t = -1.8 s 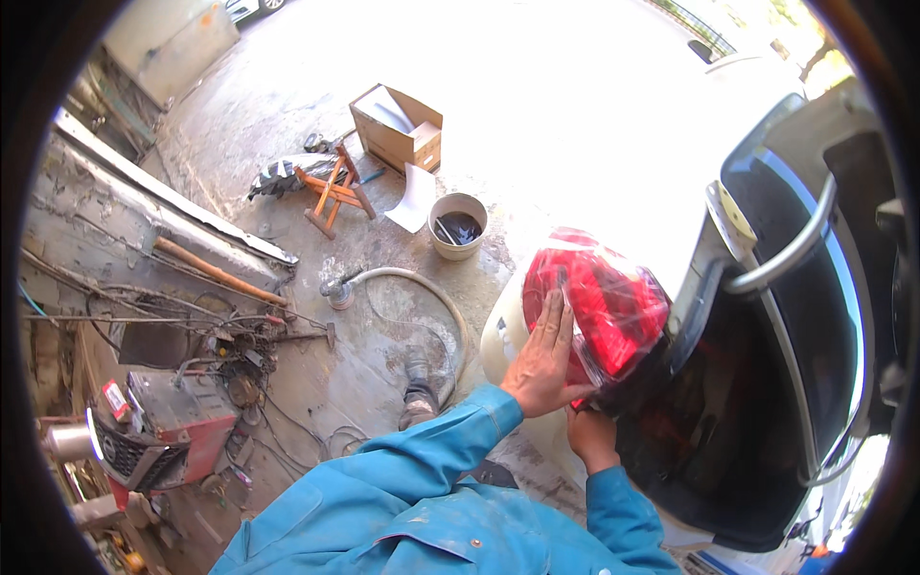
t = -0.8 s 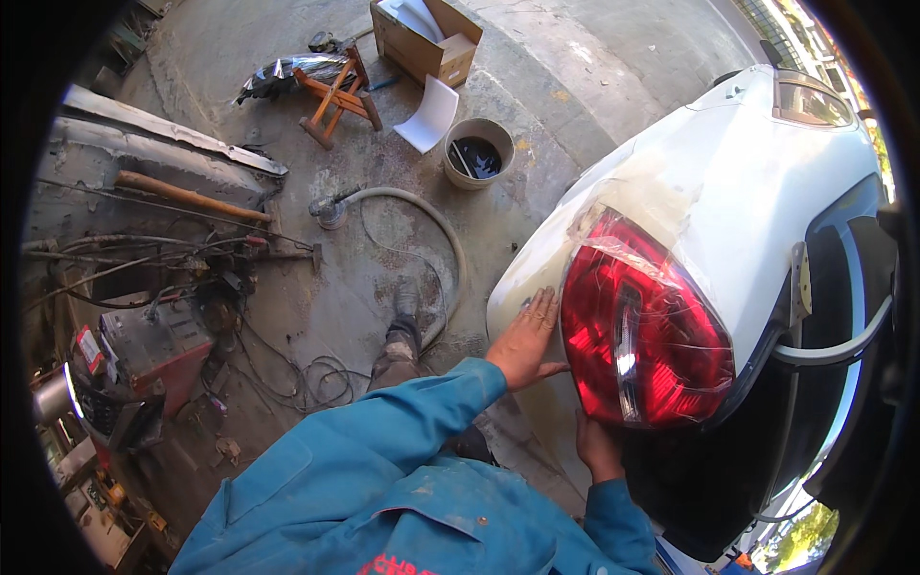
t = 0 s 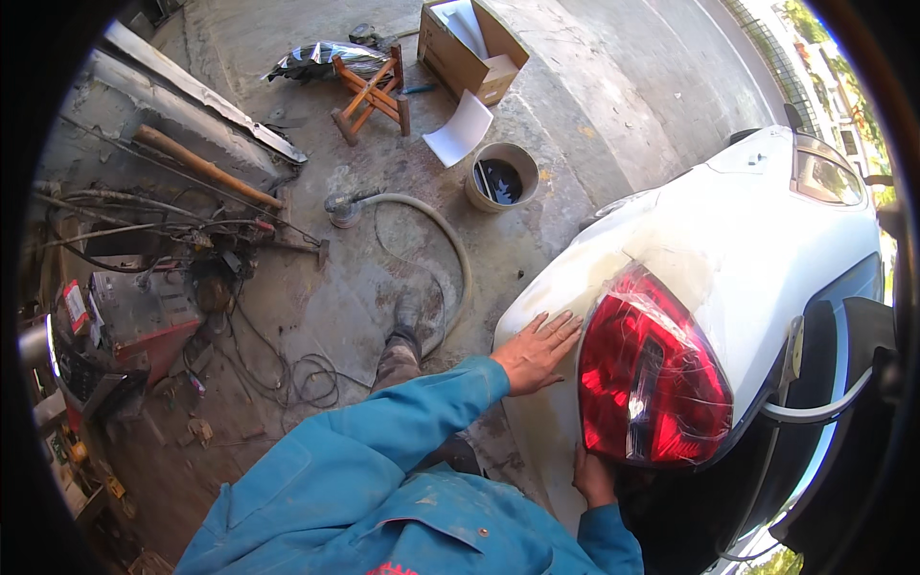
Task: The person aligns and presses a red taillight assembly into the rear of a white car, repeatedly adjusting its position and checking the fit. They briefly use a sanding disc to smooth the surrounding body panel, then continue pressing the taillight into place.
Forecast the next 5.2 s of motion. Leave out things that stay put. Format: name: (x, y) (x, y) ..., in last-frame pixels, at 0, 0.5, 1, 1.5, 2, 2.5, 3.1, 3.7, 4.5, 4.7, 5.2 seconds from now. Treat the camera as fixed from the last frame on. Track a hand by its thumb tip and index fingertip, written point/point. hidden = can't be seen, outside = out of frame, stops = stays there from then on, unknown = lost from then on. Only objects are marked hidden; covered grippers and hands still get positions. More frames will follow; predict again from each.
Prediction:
red taillight assembly with clear plastic film: (650, 374) (628, 401) (637, 401) (645, 409) (662, 409) (664, 409) (630, 376) (689, 403) (667, 391) (671, 381) (650, 362)
left hand: (558, 379)/(578, 331) (568, 352)/(591, 311) (605, 361)/(616, 302) (611, 376)/(607, 302) (618, 371)/(610, 303) (614, 373)/(614, 303) (683, 478)/(723, 394) (686, 434)/(715, 361) (689, 411)/(715, 354) (687, 421)/(717, 366) (682, 410)/(716, 365)
right hand: (575, 450)/(581, 450) (562, 467)/(564, 462) (562, 472)/(562, 465) (567, 485)/(565, 478) (568, 481)/(570, 482) (567, 481)/(571, 469) (567, 444)/(576, 427) (609, 473)/(608, 469) (735, 455)/(745, 398) (733, 430)/(736, 382) (718, 398)/(724, 378)

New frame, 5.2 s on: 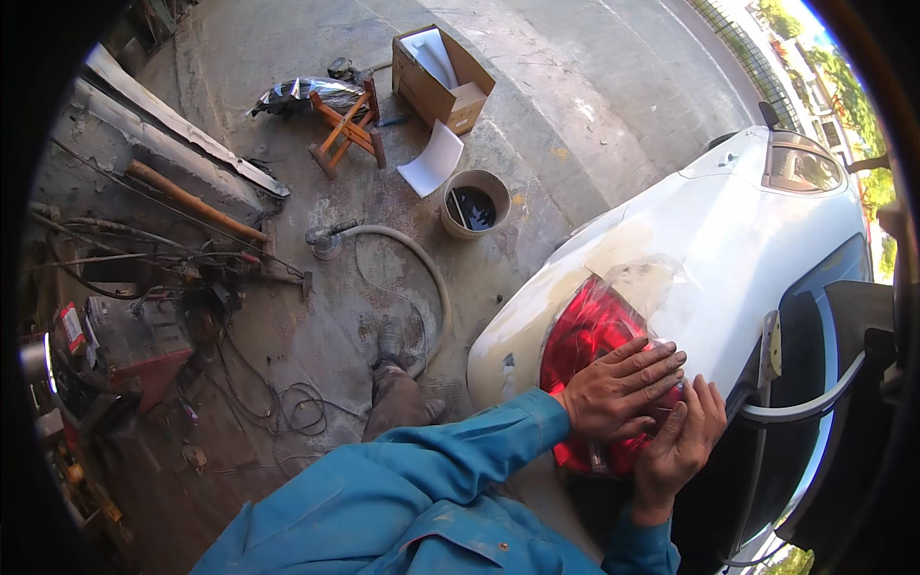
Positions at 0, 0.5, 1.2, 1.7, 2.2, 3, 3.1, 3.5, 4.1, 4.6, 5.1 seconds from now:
left hand: (648, 421)/(678, 371) (553, 380)/(548, 334) (579, 322)/(586, 288) (578, 298)/(576, 285) (582, 294)/(574, 285) (602, 320)/(595, 289) (606, 329)/(603, 295) (605, 342)/(609, 295) (613, 333)/(602, 289) (603, 393)/(627, 336) (576, 374)/(592, 356)
right hand: (682, 405)/(689, 384) (686, 412)/(691, 393) (686, 437)/(689, 422) (687, 445)/(690, 429) (692, 449)/(707, 430) (690, 448)/(709, 427) (689, 447)/(708, 426) (691, 445)/(708, 426) (691, 444)/(707, 423) stops

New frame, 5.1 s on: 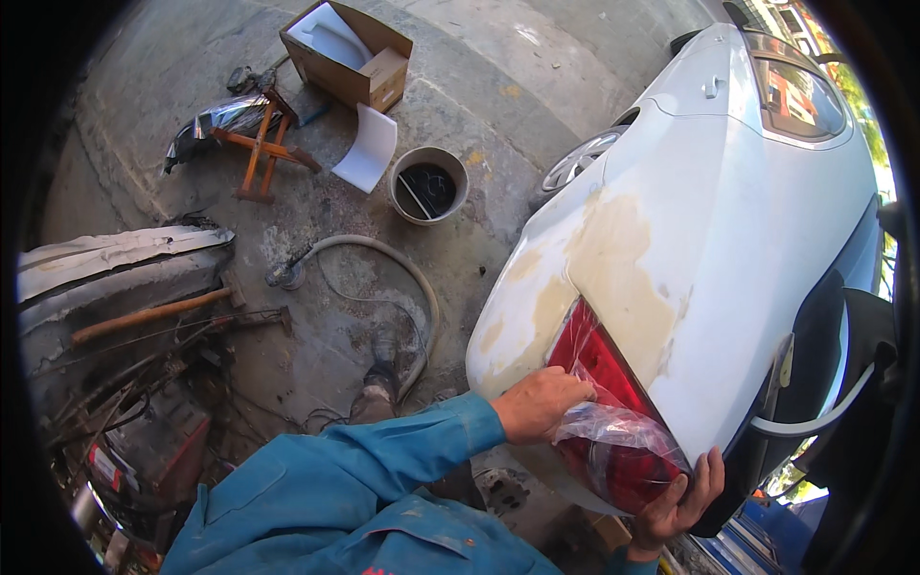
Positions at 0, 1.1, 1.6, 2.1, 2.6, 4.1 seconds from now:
red taillight assembly with clear plastic film: (611, 417) (617, 425) (617, 428) (622, 434) (619, 440) (580, 468)
left hand: (574, 419)/(589, 400) (564, 347)/(550, 332) (566, 337)/(557, 325) (520, 282)/(501, 272) (565, 315)/(560, 308) (519, 326)/(517, 314)
right hand: (685, 480)/(704, 457) (672, 473)/(693, 454) (669, 470)/(691, 451) (671, 473)/(699, 458) (680, 472)/(710, 457) (599, 526)/(618, 511)

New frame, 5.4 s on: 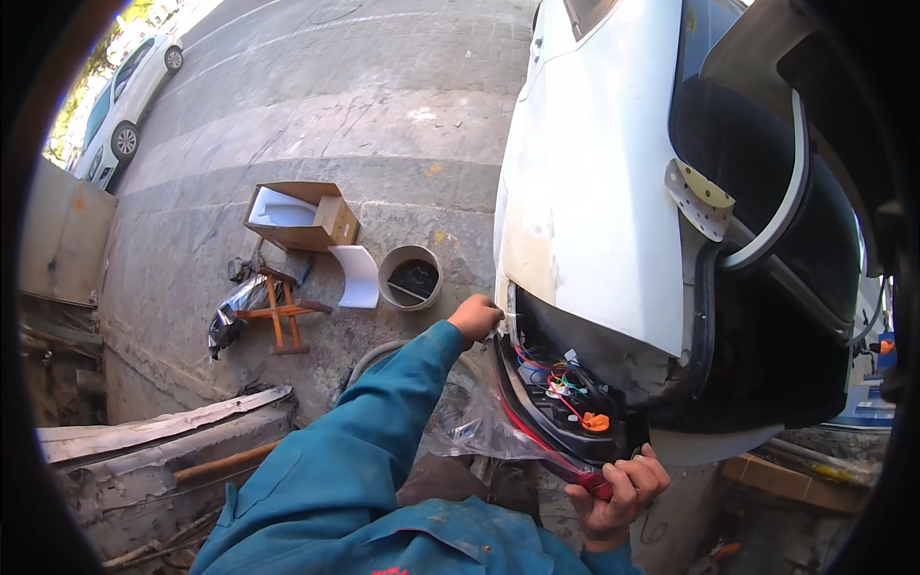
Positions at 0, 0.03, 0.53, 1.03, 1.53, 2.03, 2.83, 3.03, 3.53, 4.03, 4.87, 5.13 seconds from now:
red taillight assembly with clear plastic film: (553, 417) (555, 417) (565, 416) (568, 418) (574, 421) (572, 422) (573, 417) (584, 409) (579, 368) (582, 360) (586, 368) (584, 370)
left hand: (503, 314)/(503, 319) (503, 314)/(504, 319) (491, 296)/(500, 294) (503, 296)/(505, 298) (509, 344)/(494, 335) (490, 323)/(481, 328) (514, 436)/(512, 429) (532, 457)/(537, 447) (534, 398)/(533, 395) (531, 386)/(530, 383) (517, 392)/(506, 362) (516, 391)/(506, 361)
right hand: (563, 489)/(604, 471) (564, 490)/(606, 473) (576, 495)/(619, 480) (577, 488)/(616, 473) (577, 484)/(614, 472) (571, 488)/(608, 475) (619, 438)/(649, 424) (647, 416)/(670, 403) (628, 404)/(658, 391) (626, 391)/(658, 356) (599, 428)/(668, 375) (600, 430)/(662, 379)

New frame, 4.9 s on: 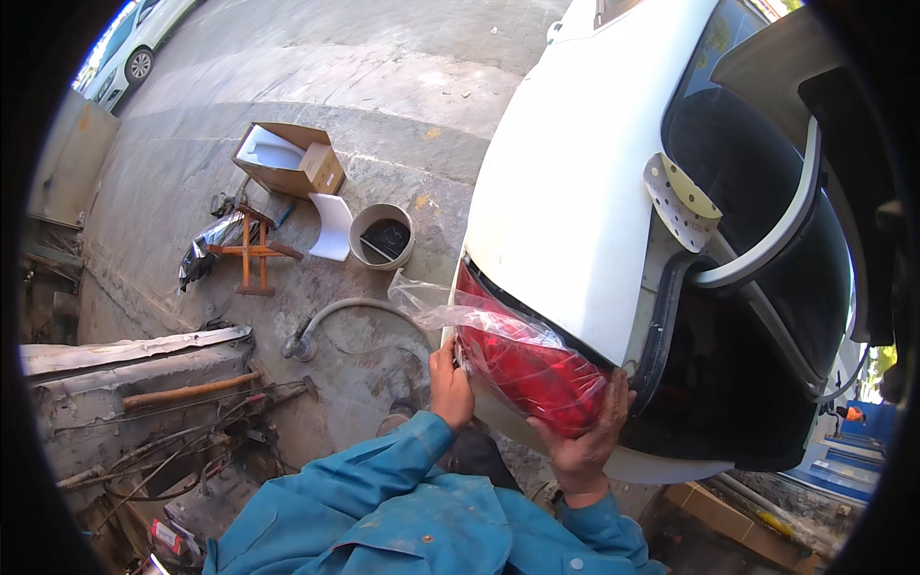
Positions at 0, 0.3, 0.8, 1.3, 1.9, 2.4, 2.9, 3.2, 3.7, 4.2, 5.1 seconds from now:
red taillight assembly with clear plastic film: (528, 356) (524, 357) (526, 363) (526, 359) (532, 366) (523, 375) (517, 376) (533, 380) (530, 370) (497, 375) (477, 364)
left hand: (455, 368)/(450, 334) (453, 366)/(450, 334) (447, 345)/(444, 327) (443, 318)/(457, 291) (438, 327)/(467, 306) (426, 334)/(455, 306) (427, 340)/(454, 309) (436, 344)/(456, 310) (445, 332)/(465, 301) (433, 330)/(448, 303) (434, 304)/(434, 269)
right hand: (527, 422)/(609, 382) (527, 425)/(602, 386) (532, 429)/(600, 389) (541, 428)/(600, 387) (546, 441)/(599, 399) (541, 451)/(584, 409) unknown

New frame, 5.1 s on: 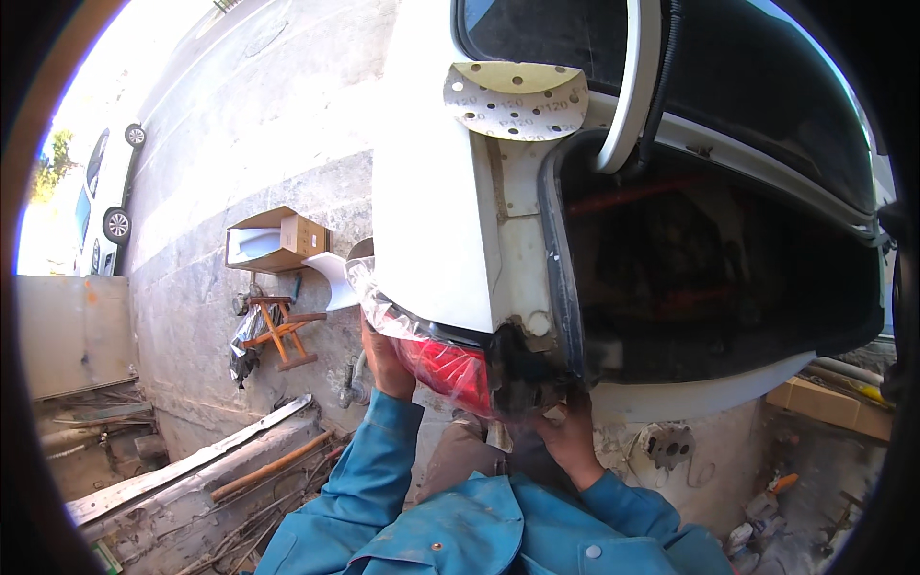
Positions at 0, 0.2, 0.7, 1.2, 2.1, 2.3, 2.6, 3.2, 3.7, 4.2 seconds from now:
red taillight assembly with clear plastic film: (446, 359) (450, 357) (453, 353) (461, 336) (463, 330) (470, 316) (469, 318) (463, 320) (470, 321) (473, 323)
left hand: (367, 325)/(376, 289) (363, 326)/(380, 286) (360, 313)/(383, 279) (373, 288)/(388, 261) (395, 311)/(401, 289) (419, 312)/(416, 288) (426, 317)/(417, 292) (423, 318)/(416, 285) (431, 298)/(419, 262) (417, 270)/(416, 238)
right hand: (528, 415)/(553, 381) (527, 414)/(551, 382) (526, 412)/(551, 380) (542, 422)/(564, 383) (491, 350)/(535, 295) (518, 349)/(563, 292) (540, 365)/(585, 301) (554, 356)/(592, 290) (548, 350)/(589, 284) (530, 347)/(574, 279)

